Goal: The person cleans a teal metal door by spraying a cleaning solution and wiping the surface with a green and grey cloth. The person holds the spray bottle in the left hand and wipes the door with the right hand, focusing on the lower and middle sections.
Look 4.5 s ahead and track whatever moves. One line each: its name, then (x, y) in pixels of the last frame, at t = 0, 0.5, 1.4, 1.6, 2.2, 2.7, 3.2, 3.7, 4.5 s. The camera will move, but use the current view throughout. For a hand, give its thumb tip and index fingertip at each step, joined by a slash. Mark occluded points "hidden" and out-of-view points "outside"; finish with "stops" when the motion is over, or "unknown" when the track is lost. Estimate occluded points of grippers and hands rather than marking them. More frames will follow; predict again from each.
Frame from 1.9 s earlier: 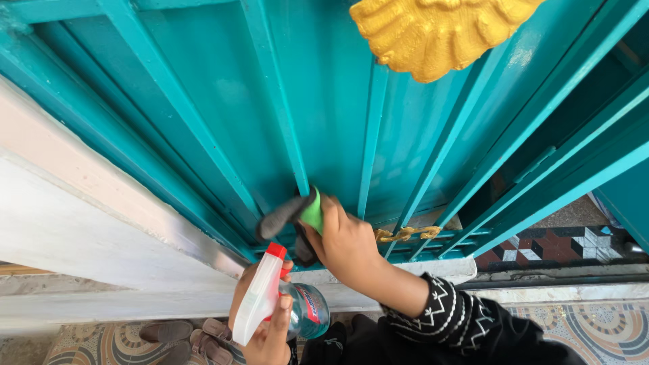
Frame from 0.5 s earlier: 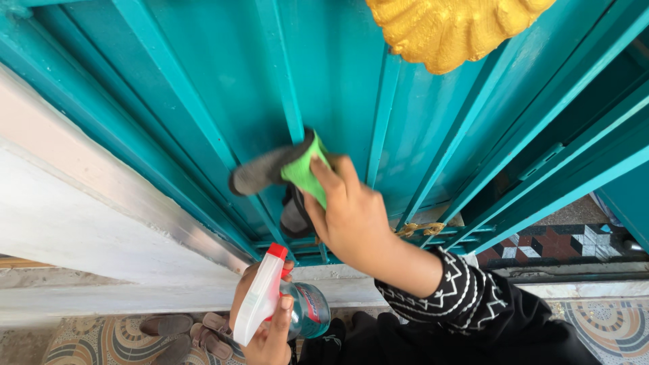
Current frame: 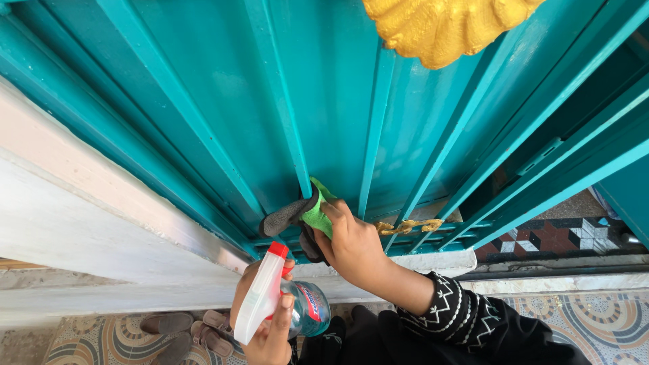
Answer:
green and grey cloth: (312, 215) (312, 216) (291, 134) (274, 110) (321, 217) (325, 220) (310, 174) (284, 135) (331, 223)
left hand: (290, 294)/(278, 263) (288, 294)/(275, 263) (289, 293)/(275, 261) (288, 294)/(274, 262) (293, 292)/(283, 262) (299, 288)/(290, 258) (299, 287)/(288, 257) (289, 294)/(274, 261) (302, 286)/(294, 258)
right hand: (317, 231)/(326, 203) (317, 232)/(328, 204) (299, 151)/(325, 100) (292, 129)/(304, 77) (322, 240)/(311, 214) (329, 244)/(317, 218) (329, 193)/(311, 154) (302, 180)/(276, 118) (341, 251)/(322, 222)

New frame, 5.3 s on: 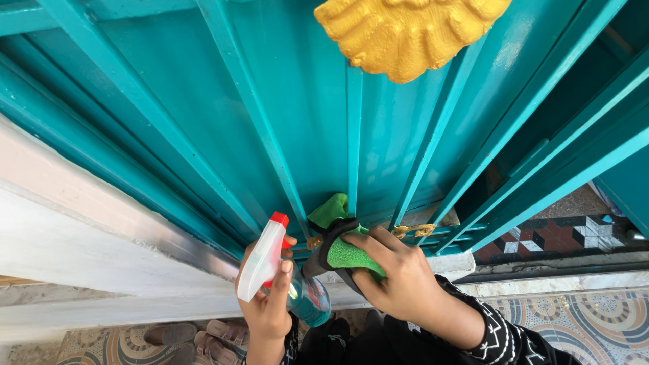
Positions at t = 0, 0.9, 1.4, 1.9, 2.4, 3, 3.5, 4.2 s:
spray bottle with red nozzle: (285, 277) (285, 279) (271, 298) (260, 308) (273, 304) (272, 309) (267, 310) (269, 303)
green and grey cloth: (343, 243) (331, 233) (304, 209) (232, 113) (315, 209) (295, 202) (229, 105) (299, 205)
left hand: (287, 261)/(284, 239) (288, 269)/(281, 244) (272, 291)/(262, 264) (263, 302)/(247, 271) (277, 298)/(267, 269) (275, 304)/(265, 275) (270, 303)/(257, 274) (272, 296)/(262, 268)
right hand: (361, 269)/(348, 235) (338, 263)/(334, 221) (310, 228)/(294, 201) (249, 146)/(225, 89) (303, 247)/(281, 217) (294, 234)/(269, 197) (248, 145)/(199, 84) (294, 243)/(270, 207)

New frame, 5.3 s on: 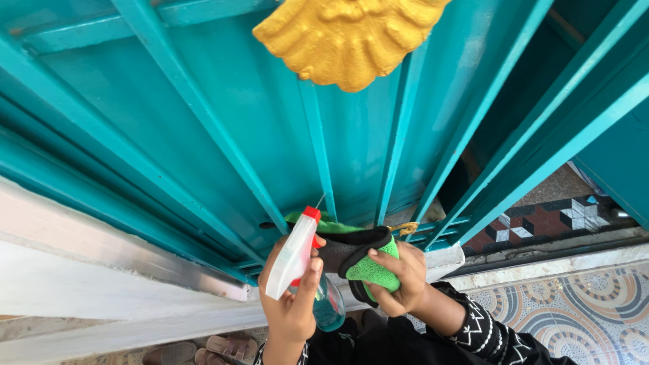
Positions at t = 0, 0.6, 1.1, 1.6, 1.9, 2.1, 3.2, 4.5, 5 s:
spray bottle with red nozzle: (309, 274) (292, 312) (292, 324) (296, 328) (297, 327) (299, 328) (342, 270) (327, 276) (327, 276)
green and grey cloth: (360, 255) (327, 204) (313, 172) (323, 228) (325, 234) (324, 216) (389, 248) (364, 220) (371, 177)
left hand: (316, 260)/(315, 238) (300, 303)/(290, 271) (299, 314)/(285, 281) (308, 319)/(296, 285) (309, 319)/(298, 284) (313, 320)/(303, 286) (354, 255)/(353, 227) (336, 266)/(332, 237) (337, 270)/(328, 236)
right hand: (373, 279)/(374, 251) (340, 213)/(338, 189) (335, 179)/(324, 141) (338, 240)/(330, 215) (342, 245)/(340, 225) (346, 217)/(340, 190) (405, 261)/(398, 227) (361, 227)/(375, 194) (377, 190)/(375, 146)

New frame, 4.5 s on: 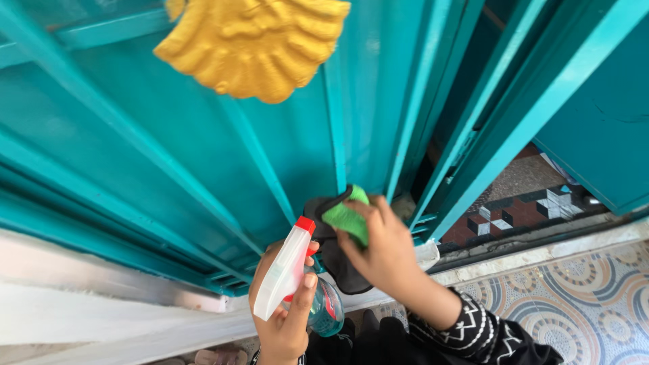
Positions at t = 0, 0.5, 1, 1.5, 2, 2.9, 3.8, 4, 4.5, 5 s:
spray bottle with red nozzle: (303, 285) (305, 285) (296, 291) (303, 290) (300, 295) (343, 260) (324, 285) (321, 290) (321, 293) (310, 291)
green and grey cloth: (341, 225) (338, 185) (335, 196) (338, 227) (326, 151) (379, 245) (383, 152) (383, 139) (368, 230) (379, 84)
left hand: (311, 275)/(307, 246) (314, 278)/(305, 244) (303, 284)/(293, 251) (309, 287)/(306, 254) (305, 287)/(299, 252) (350, 251)/(351, 230) (332, 275)/(326, 248) (330, 281)/(321, 251) (329, 286)/(325, 257) (316, 283)/(309, 251)
right hand: (339, 232)/(349, 198) (347, 197)/(337, 155) (340, 215)/(327, 177) (347, 242)/(336, 211) (335, 175)/(327, 121) (381, 267)/(387, 234) (390, 166)/(404, 111) (382, 160)/(396, 102) (372, 243)/(372, 208) (391, 109)/(403, 35)

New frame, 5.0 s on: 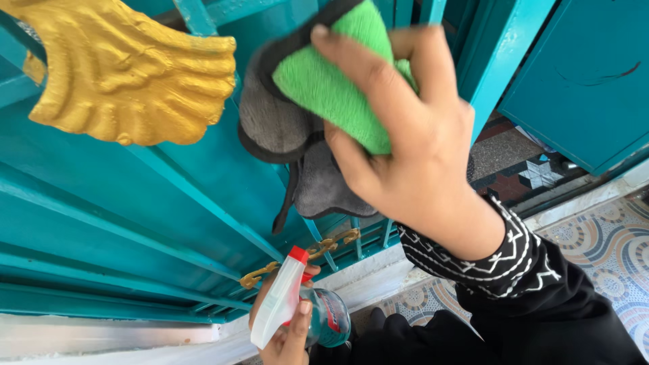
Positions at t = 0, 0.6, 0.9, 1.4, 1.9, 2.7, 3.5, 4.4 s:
spray bottle with red nozzle: (302, 307) (314, 299) (325, 295) (321, 296) (323, 292) (316, 292) (312, 300) (309, 305)
green and grey cloth: (319, 101) (351, 231) (355, 238) (340, 185) (345, 230) (346, 233) (352, 238) (352, 230)
left hand: (307, 299)/(296, 266) (323, 294)/(318, 266) (333, 288)/(328, 263) (325, 291)/(315, 262) (324, 284)/(317, 256) (313, 290)/(309, 259) (312, 287)/(305, 263) (312, 296)/(306, 269)
right hand: (341, 121)/(329, 53) (355, 245)/(349, 208) (358, 257)/(354, 220) (348, 199)/(340, 159) (354, 245)/(344, 212) (349, 246)/(339, 212) (361, 250)/(356, 218) (362, 239)/(355, 205)

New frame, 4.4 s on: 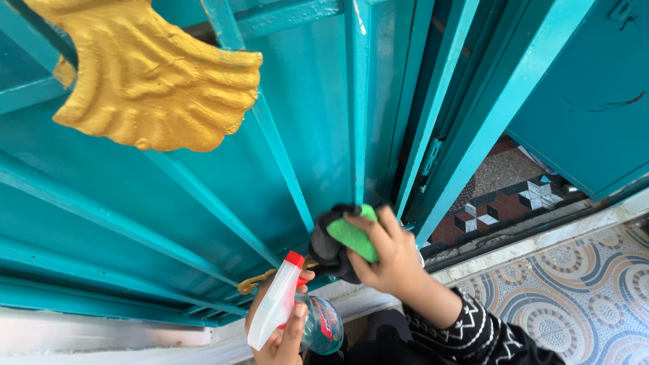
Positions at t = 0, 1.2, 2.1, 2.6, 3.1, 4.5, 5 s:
green and grey cloth: (344, 238) (346, 243) (345, 241) (344, 242) (344, 242) (342, 243) (334, 253)
left hand: (300, 303)/(296, 275) (309, 301)/(305, 272) (309, 294)/(301, 271) (305, 298)/(302, 277) (304, 301)/(301, 280) (302, 315)/(310, 293) (295, 315)/(286, 281)
right hand: (354, 247)/(349, 214) (356, 257)/(350, 224) (354, 257)/(349, 223) (353, 257)/(350, 223) (353, 259)/(350, 224) (351, 262)/(348, 226) (339, 270)/(335, 237)

